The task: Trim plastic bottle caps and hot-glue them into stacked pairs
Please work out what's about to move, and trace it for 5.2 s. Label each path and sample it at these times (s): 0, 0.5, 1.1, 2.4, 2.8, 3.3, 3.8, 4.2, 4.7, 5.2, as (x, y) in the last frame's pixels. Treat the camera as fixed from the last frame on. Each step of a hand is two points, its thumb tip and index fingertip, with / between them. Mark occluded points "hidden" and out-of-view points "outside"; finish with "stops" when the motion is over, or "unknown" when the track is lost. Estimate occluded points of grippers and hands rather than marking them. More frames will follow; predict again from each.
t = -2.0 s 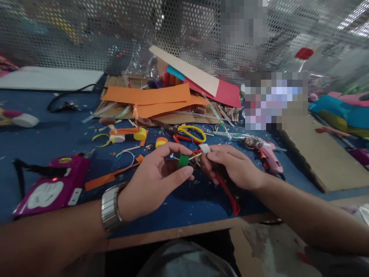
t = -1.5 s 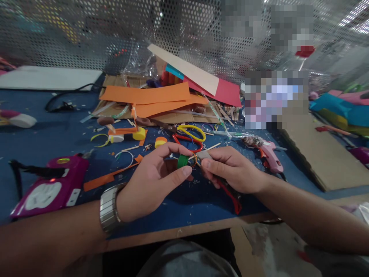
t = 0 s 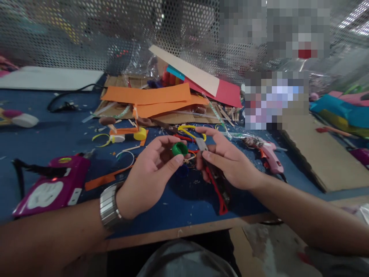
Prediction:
red and black utility knife: (214, 177) (218, 182) (218, 183) (219, 186) (219, 185) (220, 185) (219, 187) (216, 182) (216, 178) (215, 179)
left hand: (186, 153)/(180, 143) (191, 155)/(186, 146) (190, 154)/(183, 147) (190, 155)/(184, 149) (186, 152)/(181, 147) (188, 153)/(182, 149) (190, 156)/(184, 150) (187, 153)/(182, 149) (183, 147)/(179, 145) (185, 149)/(178, 146)
right hand: (198, 153)/(193, 135) (195, 162)/(195, 147) (194, 167)/(193, 153) (195, 169)/(191, 154) (195, 168)/(191, 153) (194, 168)/(191, 153) (194, 170)/(191, 154) (195, 167)/(189, 150) (195, 166)/(188, 148) (193, 167)/(187, 151)

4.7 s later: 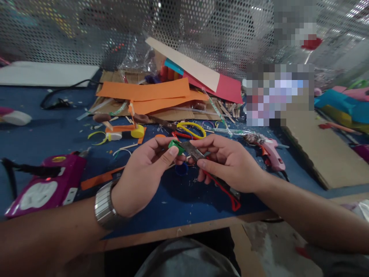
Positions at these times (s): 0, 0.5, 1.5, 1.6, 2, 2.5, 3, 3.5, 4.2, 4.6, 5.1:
left hand: (182, 144)/(178, 143) (184, 147)/(176, 144) (184, 147)/(176, 142) (183, 146)/(175, 141) (185, 150)/(177, 144) (187, 154)/(181, 146) (184, 146)/(176, 142) (186, 152)/(180, 147) (184, 145)/(174, 141) (183, 144)/(174, 141) (184, 149)/(179, 146)
right hand: (194, 164)/(187, 146) (192, 165)/(186, 149) (194, 167)/(184, 149) stops

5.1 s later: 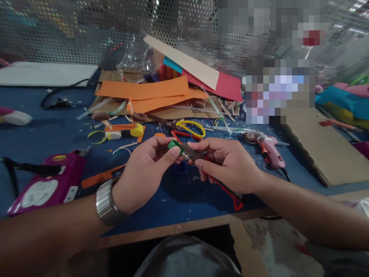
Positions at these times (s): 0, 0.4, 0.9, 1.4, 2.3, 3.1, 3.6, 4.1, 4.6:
green plastic bottle cap: (175, 147) (176, 148) (173, 144) (176, 147) (177, 148) (178, 148) (175, 145) (183, 151) (180, 148)
red and black utility knife: (214, 178) (214, 178) (215, 177) (216, 177) (218, 180) (219, 179) (214, 175) (216, 168) (220, 173)
left hand: (182, 147)/(178, 144) (183, 147)/(178, 143) (184, 143)/(173, 141) (185, 149)/(177, 144) (186, 150)/(177, 144) (187, 152)/(178, 146) (182, 144)/(176, 140) (185, 144)/(187, 148) (181, 141)/(180, 144)
right hand: (192, 166)/(183, 150) (191, 165)/(181, 147) (192, 164)/(184, 147) (191, 163)/(186, 148) (190, 163)/(186, 147) (189, 163)/(186, 147) (191, 163)/(186, 145) (193, 163)/(189, 152) (198, 147)/(196, 154)

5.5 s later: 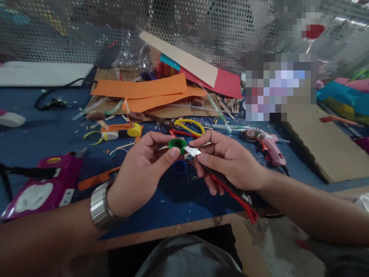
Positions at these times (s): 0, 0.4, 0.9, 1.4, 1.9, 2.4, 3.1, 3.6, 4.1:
green plastic bottle cap: (178, 145) (181, 152) (177, 144) (175, 143) (178, 148) (177, 146) (180, 152) (183, 154) (183, 154)
red and black utility knife: (224, 182) (224, 184) (220, 190) (221, 171) (224, 176) (224, 177) (223, 178) (223, 180) (225, 184)
left hand: (182, 148)/(173, 142) (190, 155)/(177, 149) (183, 145)/(170, 141) (181, 146)/(174, 136) (187, 151)/(182, 138) (187, 150)/(182, 138) (189, 155)/(188, 143) (191, 156)/(191, 145) (191, 157)/(191, 146)
right hand: (192, 156)/(192, 148) (189, 157)/(190, 149) (185, 167)/(186, 160) (199, 144)/(195, 139) (192, 151)/(197, 153) (191, 152)/(202, 157) (190, 156)/(201, 160) (190, 155)/(200, 163) (184, 163)/(200, 165)

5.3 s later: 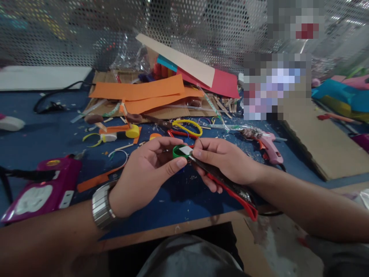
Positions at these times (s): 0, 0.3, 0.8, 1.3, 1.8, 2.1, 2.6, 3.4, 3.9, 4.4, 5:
green plastic bottle cap: (180, 152) (180, 151) (173, 143) (175, 143) (179, 151) (178, 149) (174, 147) (181, 150) stops
red and black utility knife: (222, 181) (223, 179) (224, 181) (228, 182) (225, 184) (223, 182) (222, 182) (225, 178) (225, 183) (222, 185) (213, 188)
left hand: (191, 156)/(184, 145) (188, 152)/(183, 143) (176, 140)/(175, 134) (181, 146)/(176, 137) (188, 156)/(182, 145) (187, 152)/(178, 143) (182, 150)/(173, 140) (181, 146)/(183, 143) (192, 151)/(188, 149) (190, 155)/(182, 146) (189, 157)/(178, 147)
right hand: (184, 152)/(198, 160) (187, 149)/(196, 159) (188, 156)/(188, 162) (190, 155)/(191, 163) (186, 161)/(188, 169) (186, 158)/(188, 167) (185, 159)/(188, 168) (189, 156)/(190, 165) (187, 158)/(187, 168) (184, 159)/(190, 169) (181, 161)/(187, 171)

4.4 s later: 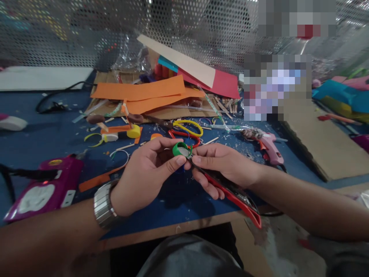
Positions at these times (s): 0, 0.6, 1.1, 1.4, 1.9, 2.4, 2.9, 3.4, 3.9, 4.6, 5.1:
green plastic bottle cap: (180, 151) (180, 151) (180, 151) (179, 151) (175, 147) (181, 155) (182, 158) (181, 154) (174, 145) (181, 150) (180, 150)
red and black utility knife: (223, 185) (214, 188) (207, 181) (212, 182) (214, 182) (215, 181) (212, 169) (214, 168) (221, 179) (216, 186) (211, 186)
left hand: (191, 155)/(183, 146) (190, 157)/(179, 148) (189, 158)/(177, 148) (189, 157)/(178, 146) (185, 149)/(176, 142) (191, 162)/(176, 151) (198, 164)/(181, 155) (182, 148)/(180, 148) (173, 142)/(175, 139) (185, 152)/(180, 145) (184, 154)/(177, 144)
right hand: (185, 159)/(191, 169) (183, 161)/(188, 171) (181, 164)/(192, 173) (183, 160)/(190, 168) (183, 159)/(189, 168) (183, 163)/(193, 171) (185, 174)/(192, 158) (194, 149)/(192, 151) (189, 160)/(187, 161) (188, 162)/(190, 167) (187, 162)/(189, 167)

